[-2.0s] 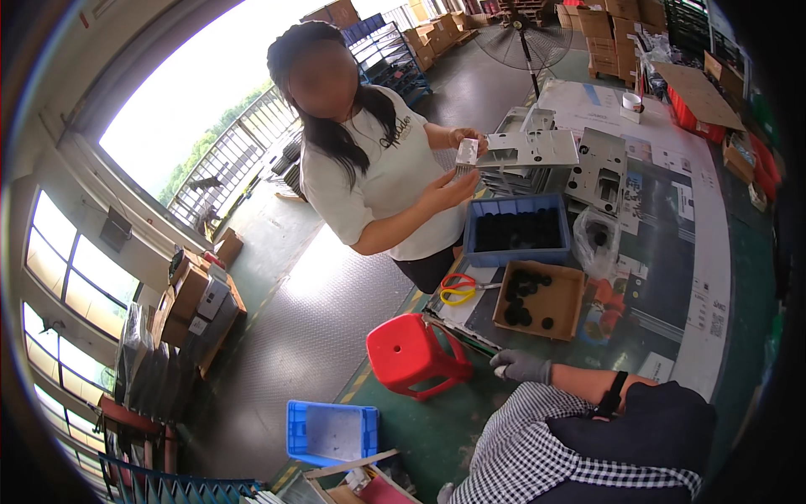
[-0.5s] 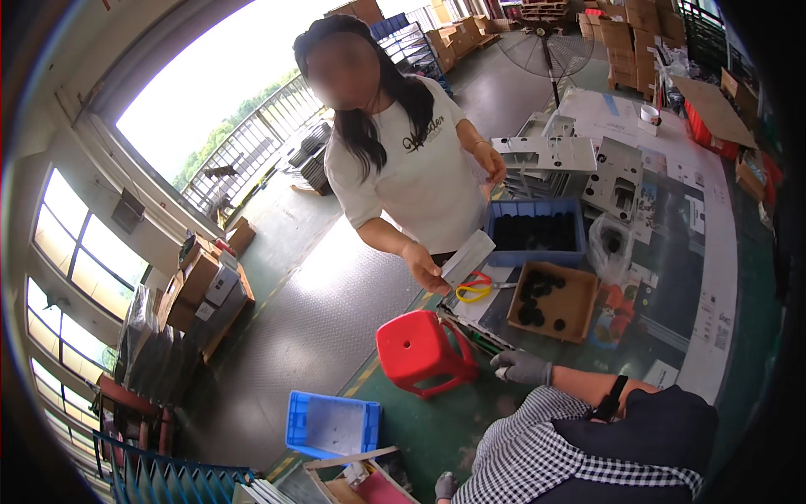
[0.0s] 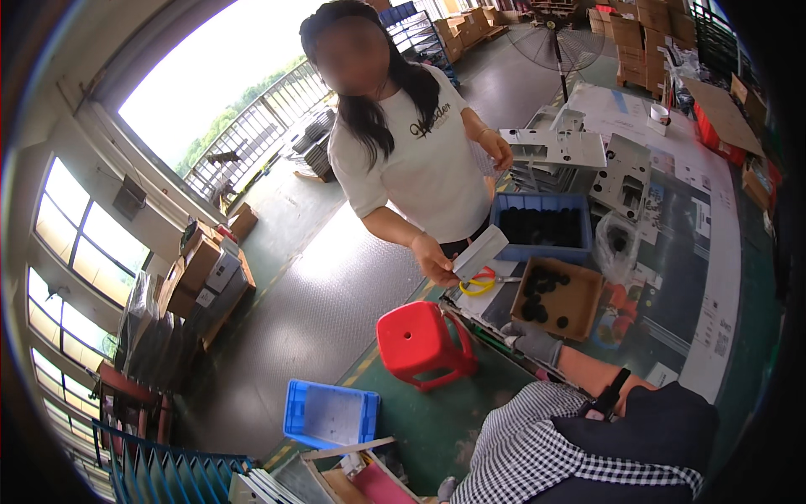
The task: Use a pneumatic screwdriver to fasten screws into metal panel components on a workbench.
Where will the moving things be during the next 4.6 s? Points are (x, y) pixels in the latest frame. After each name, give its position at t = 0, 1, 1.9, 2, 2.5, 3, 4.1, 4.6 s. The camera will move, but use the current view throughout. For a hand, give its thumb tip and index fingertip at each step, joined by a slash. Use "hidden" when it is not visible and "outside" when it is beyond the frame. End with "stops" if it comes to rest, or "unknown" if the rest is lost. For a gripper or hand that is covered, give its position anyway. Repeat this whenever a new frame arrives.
small silver aluminum block: (479, 253) (479, 253) (542, 269) (543, 273) (451, 378) (464, 388) (446, 366) (469, 343)
left hand: (447, 466)/(449, 466) (453, 481)/(455, 483) (436, 463)/(440, 461) (435, 460)/(439, 458) (425, 458)/(429, 455) (421, 473)/(424, 470) (439, 491)/(445, 489) (433, 486)/(435, 488)
right hand: (507, 344)/(502, 335) (516, 287)/(512, 282) (552, 269)/(543, 264) (551, 272)/(540, 268) (477, 362)/(469, 363) (490, 365)/(484, 370) (498, 352)/(486, 356) (504, 340)/(493, 334)

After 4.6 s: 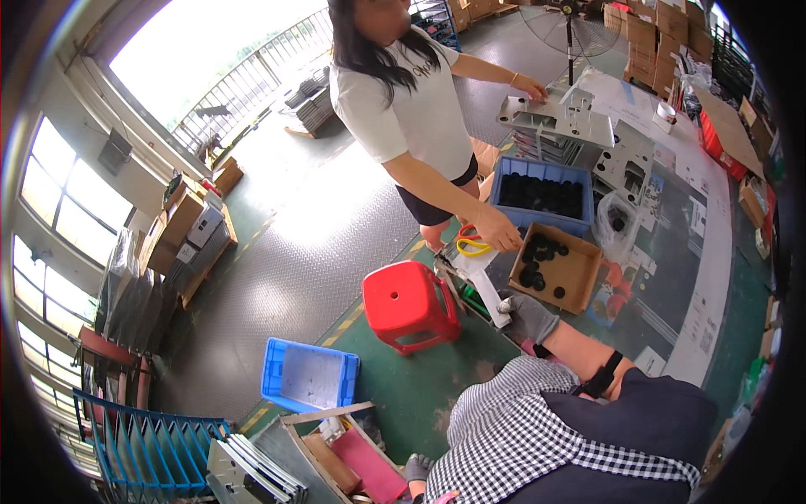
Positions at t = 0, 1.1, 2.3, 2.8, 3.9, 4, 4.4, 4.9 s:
small silver aluminum block: (490, 297) (489, 312) (460, 344) (447, 367) (396, 426) (374, 428) (350, 421) (353, 428)
left hand: (414, 461)/(416, 463) (391, 445)/(394, 445) (444, 475)/(447, 473) (509, 486)/(509, 484) (537, 489)/(543, 477) (539, 497)/(543, 490) (547, 492)/(546, 487) (547, 492)/(546, 489)
right hand: (494, 308)/(483, 302) (496, 311)/(492, 311) (467, 334)/(466, 340) (450, 352)/(451, 357) (383, 419)/(393, 420) (361, 423)/(371, 424) (336, 416)/(343, 416) (345, 425)/(354, 425)

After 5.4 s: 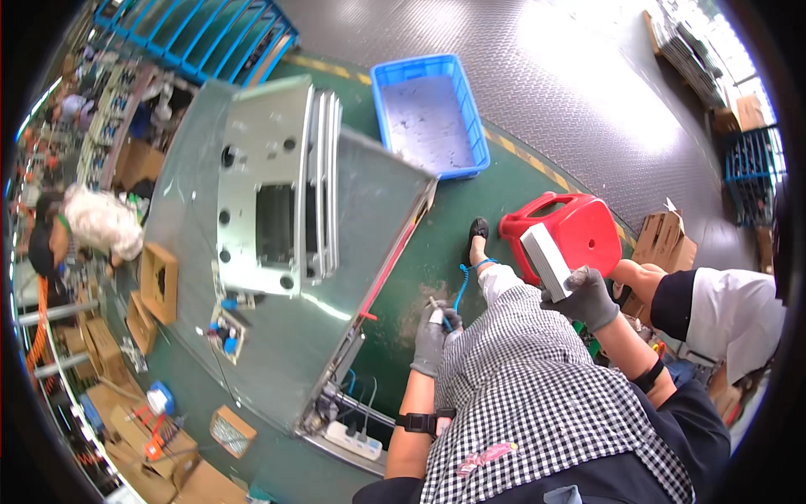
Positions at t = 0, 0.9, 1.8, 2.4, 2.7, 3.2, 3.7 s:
small silver aluminum block: (548, 261) (711, 160) (750, 108) hidden hidden hidden hidden
left hand: (439, 314)/(446, 310) (723, 144)/(706, 161) unknown
right hand: (574, 280)/(544, 274) (713, 176)/(694, 153) (761, 209)/(758, 205) unknown

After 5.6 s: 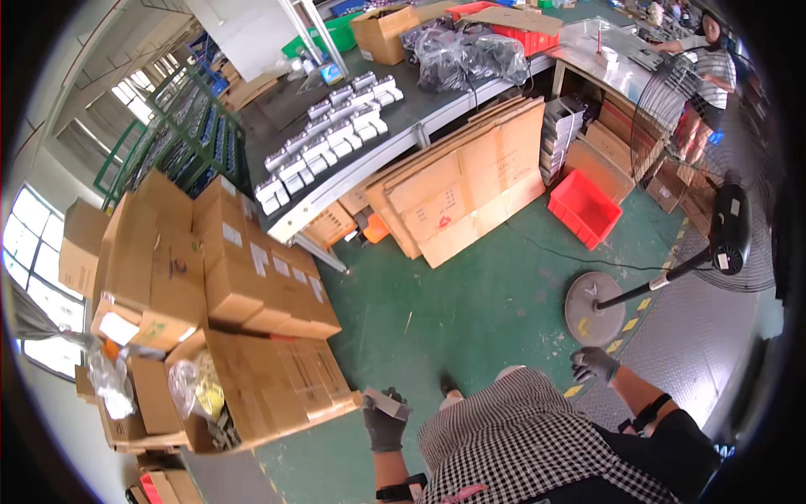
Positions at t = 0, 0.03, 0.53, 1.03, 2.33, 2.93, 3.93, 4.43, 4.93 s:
small silver aluminum block: (387, 404) (384, 391) (436, 243) (455, 165) (463, 162) (464, 172) (423, 146) (435, 164) (421, 166)
stack of flattened cardboard sheets: (463, 180) (463, 180) (463, 180) (480, 188) (513, 198) (521, 210) (523, 215) stops
left hand: (368, 400)/(386, 394) (365, 383)/(383, 379) (428, 233)/(437, 236) (450, 154)/(458, 169) (463, 156)/(464, 163) (464, 164)/(467, 170) (427, 149)/(428, 150) (443, 171)/(431, 166) (421, 154)/(422, 161)
right hand: (577, 360)/(574, 361) (571, 357)/(568, 358) (493, 186)/(490, 167) (477, 153)/(473, 151) (492, 166)/(489, 158) stops

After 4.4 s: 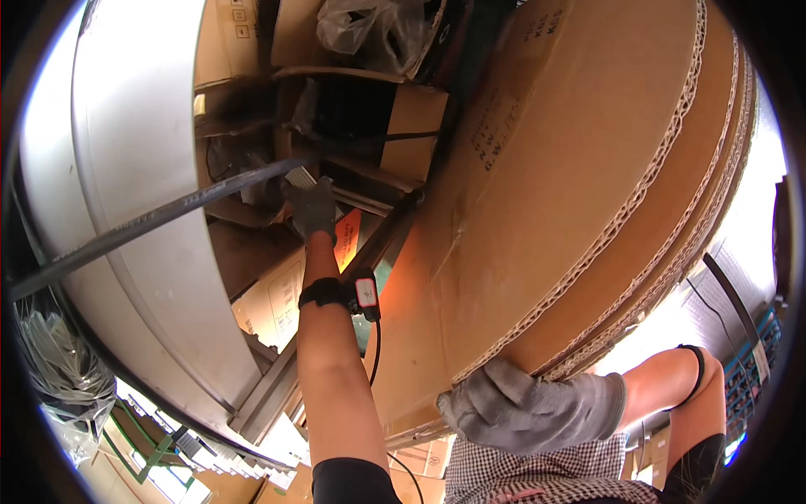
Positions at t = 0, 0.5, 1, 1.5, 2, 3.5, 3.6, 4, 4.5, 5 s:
small silver aluminum block: (300, 180) (284, 199) hidden hidden hidden hidden hidden hidden hidden hidden
stack of flattened cardboard sheets: (579, 214) (576, 208) (541, 191) (432, 156) (457, 122) stops
left hand: (326, 180)/(297, 181) (261, 188)/(276, 180) (258, 201)/(267, 197) (311, 462)/(275, 428) (545, 461)/(552, 446) unknown
right hand: (496, 394)/(466, 387) (498, 389)/(474, 381) (482, 401)/(444, 398) (397, 355)/(322, 349) (625, 433)/(630, 426) (759, 352)/(758, 349) unknown

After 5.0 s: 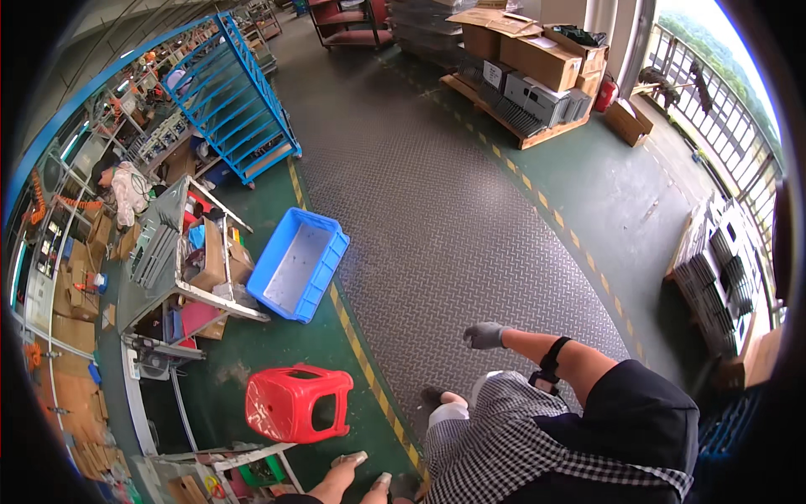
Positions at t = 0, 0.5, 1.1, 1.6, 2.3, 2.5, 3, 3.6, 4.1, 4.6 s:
empty blue plastic bin: (298, 265) (298, 265) (293, 271) (300, 240) (498, 179) (532, 171) (569, 164) hidden hidden hidden
left hand: (366, 471)/(371, 471) (274, 348)/(276, 347) (267, 387)/(270, 389) (263, 299)/(272, 310) (465, 185)/(465, 190) (507, 168)/(506, 175) (556, 155)/(555, 153) (484, 255)/(482, 261) (399, 346)/(402, 348) (246, 403)/(250, 406)
right hand: (462, 348)/(456, 342) (393, 275)/(397, 276) (310, 299)/(314, 302) (332, 253)/(331, 260) (535, 243)/(537, 244) (539, 320)/(541, 323) (401, 246)/(397, 250) (314, 207)/(314, 209) (284, 219)/(290, 220) (214, 274)/(217, 278)

